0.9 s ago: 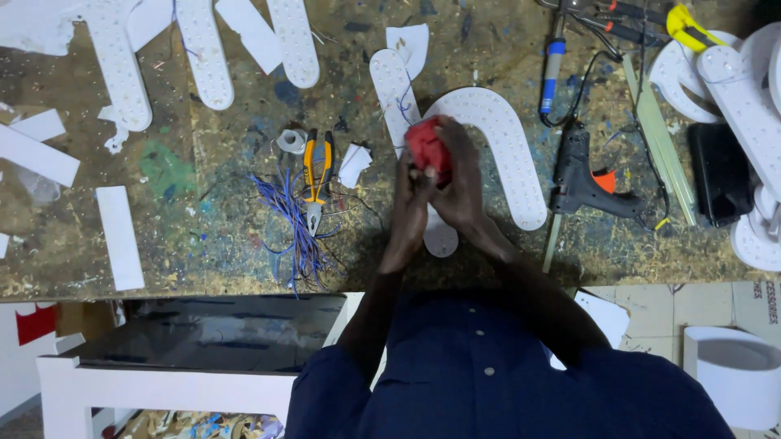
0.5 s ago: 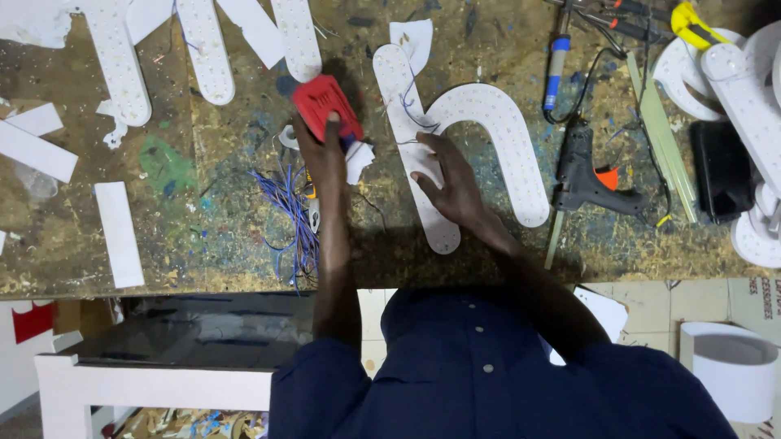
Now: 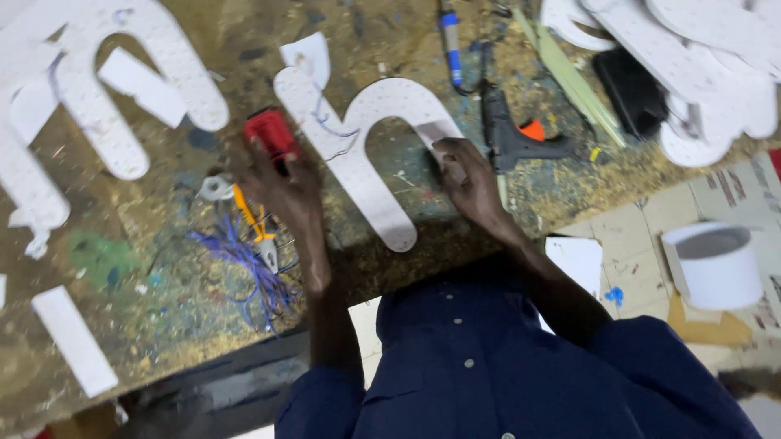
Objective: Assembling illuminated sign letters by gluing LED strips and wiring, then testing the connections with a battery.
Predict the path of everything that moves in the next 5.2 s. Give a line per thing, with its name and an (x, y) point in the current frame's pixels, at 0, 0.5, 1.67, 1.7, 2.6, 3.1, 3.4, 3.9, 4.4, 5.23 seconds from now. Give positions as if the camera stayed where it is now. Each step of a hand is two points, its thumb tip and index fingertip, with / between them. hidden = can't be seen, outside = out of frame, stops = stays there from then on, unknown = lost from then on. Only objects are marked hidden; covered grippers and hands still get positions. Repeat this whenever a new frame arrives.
black hot glue gun: (508, 134) (505, 136) (425, 130) (424, 130) (422, 126) (424, 128) (422, 126) (425, 132) (424, 131) (422, 126)
left hand: (290, 154)/(253, 135) (353, 174)/(342, 159) (363, 174)/(358, 158) (363, 174)/(358, 158) (366, 172)/(360, 159) (368, 173)/(362, 160) (369, 171)/(363, 158) (370, 170)/(364, 156) (370, 169)/(364, 155) (368, 155)/(352, 138)
right hand: (444, 164)/(436, 143) (525, 165)/(519, 122) (433, 142)/(431, 140) (432, 143)/(430, 137) (423, 144)/(431, 152) (428, 146)/(431, 147) (424, 143)/(427, 134) (426, 151)/(429, 143) (427, 146)/(425, 131) (428, 141)/(427, 129)

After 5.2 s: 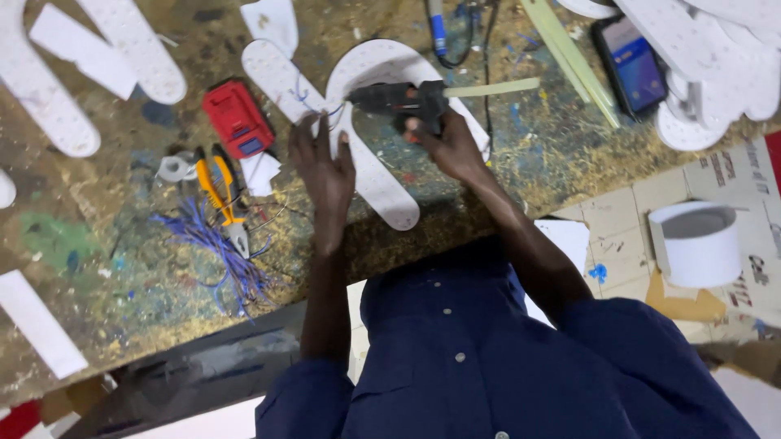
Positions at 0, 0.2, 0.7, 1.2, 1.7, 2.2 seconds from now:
black hot glue gun: (402, 101) (403, 99) (404, 100) (402, 101) (422, 70) (419, 69)
right hand: (407, 119)/(407, 104) (409, 120)/(413, 116) (411, 119)/(416, 124) (406, 121)/(412, 126) (425, 92)/(425, 96) (422, 88)/(432, 86)

